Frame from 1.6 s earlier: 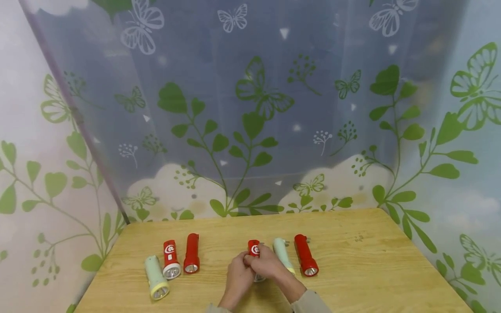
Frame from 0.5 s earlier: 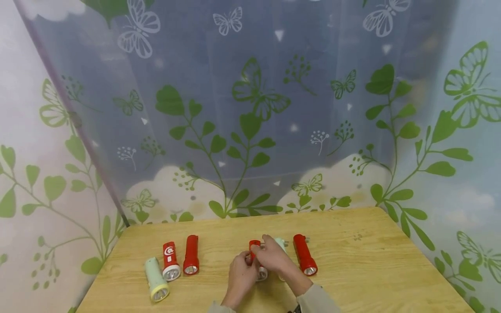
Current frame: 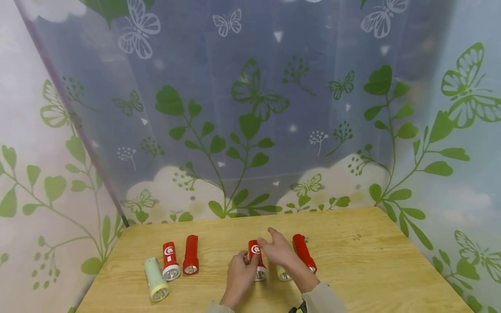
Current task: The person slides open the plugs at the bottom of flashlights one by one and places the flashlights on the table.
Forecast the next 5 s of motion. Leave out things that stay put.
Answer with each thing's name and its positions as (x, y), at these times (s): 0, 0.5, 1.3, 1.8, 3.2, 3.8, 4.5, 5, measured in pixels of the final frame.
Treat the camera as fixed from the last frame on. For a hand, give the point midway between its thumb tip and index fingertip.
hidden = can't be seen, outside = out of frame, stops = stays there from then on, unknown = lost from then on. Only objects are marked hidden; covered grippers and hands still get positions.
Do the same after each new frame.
plain red flashlight: (191, 255) (191, 255) (191, 255) (191, 258) (191, 255) (193, 253) (200, 247) (206, 245)
left hand: (252, 248) (243, 244) (210, 234) (196, 233) (195, 244) (198, 243) (203, 232) (210, 229)
right hand: (263, 228) (263, 221) (240, 241) (234, 264) (240, 270) (248, 261) (260, 247) (264, 240)

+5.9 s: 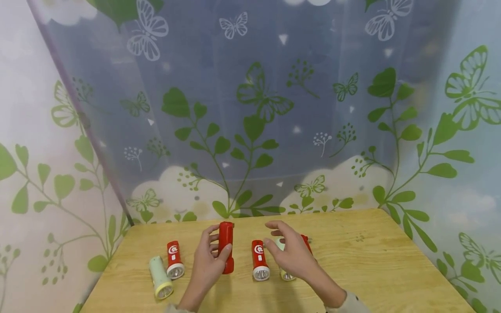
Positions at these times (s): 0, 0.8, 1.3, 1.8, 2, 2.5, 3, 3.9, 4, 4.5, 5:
plain red flashlight: (225, 247) (233, 251) (239, 253) (241, 254) stops
left hand: (228, 231) (234, 235) (241, 237) (243, 239) stops
right hand: (263, 229) (253, 229) (247, 230) (241, 230) (240, 231) (240, 230) (239, 233) stops

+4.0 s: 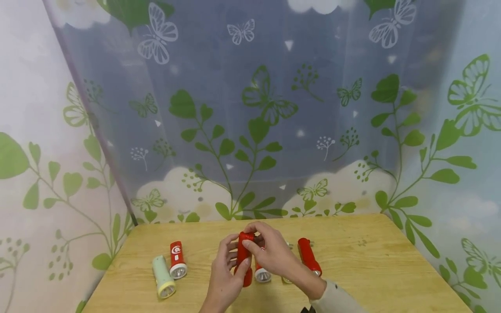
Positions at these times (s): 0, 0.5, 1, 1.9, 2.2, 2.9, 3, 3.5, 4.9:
plain red flashlight: (244, 257) (243, 258) (244, 258) (244, 258) (244, 257) (239, 255) (238, 256) (236, 258) (232, 259)
left hand: (247, 242) (245, 242) (246, 242) (245, 241) (245, 240) (239, 239) (238, 239) (235, 242) (232, 251)
right hand: (244, 235) (243, 235) (244, 235) (245, 234) (245, 229) (240, 236) (239, 238) (236, 240) (231, 244)

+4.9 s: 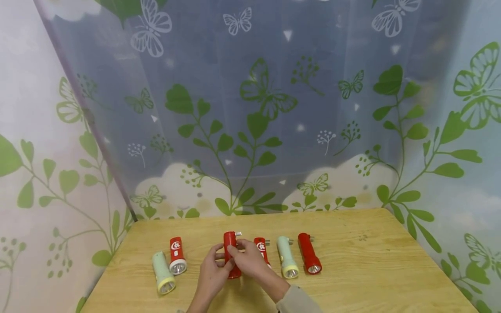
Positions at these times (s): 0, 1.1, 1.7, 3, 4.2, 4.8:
right hand: (231, 240) (230, 244) (232, 244) (231, 246) (243, 232) (255, 225)

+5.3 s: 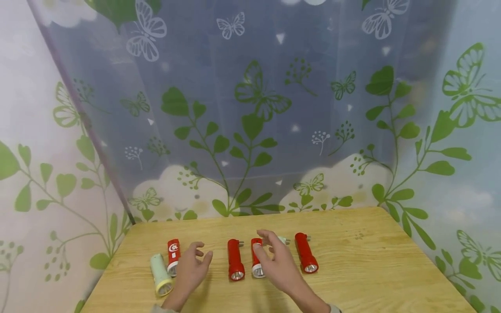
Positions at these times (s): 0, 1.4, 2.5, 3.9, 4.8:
red flashlight with white logo and rim: (174, 256) (176, 257) (178, 257) (181, 255) (185, 249)
left hand: (210, 243) (178, 237) (180, 239) (185, 238) (189, 233)
right hand: (254, 232) (258, 267) (264, 266) (268, 266) (270, 260)

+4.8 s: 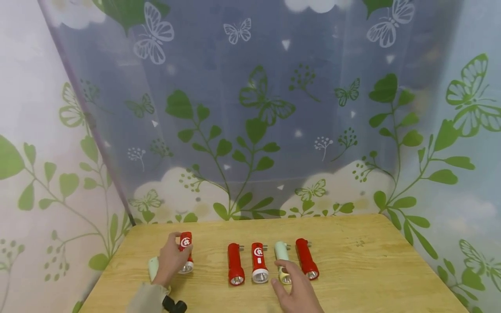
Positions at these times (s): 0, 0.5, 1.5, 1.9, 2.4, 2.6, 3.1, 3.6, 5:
red flashlight with white logo and rim: (186, 252) (191, 251) (213, 253) (221, 258) (226, 262) (228, 261) (233, 264) (237, 266) (240, 266)
left hand: (189, 235) (194, 234) (216, 236) (224, 240) (229, 242) (231, 242) (236, 245) (240, 246) (244, 247)
right hand: (271, 265) (277, 256) (276, 239) (273, 234) (264, 231) (261, 231) (252, 234) (244, 236) (239, 239)

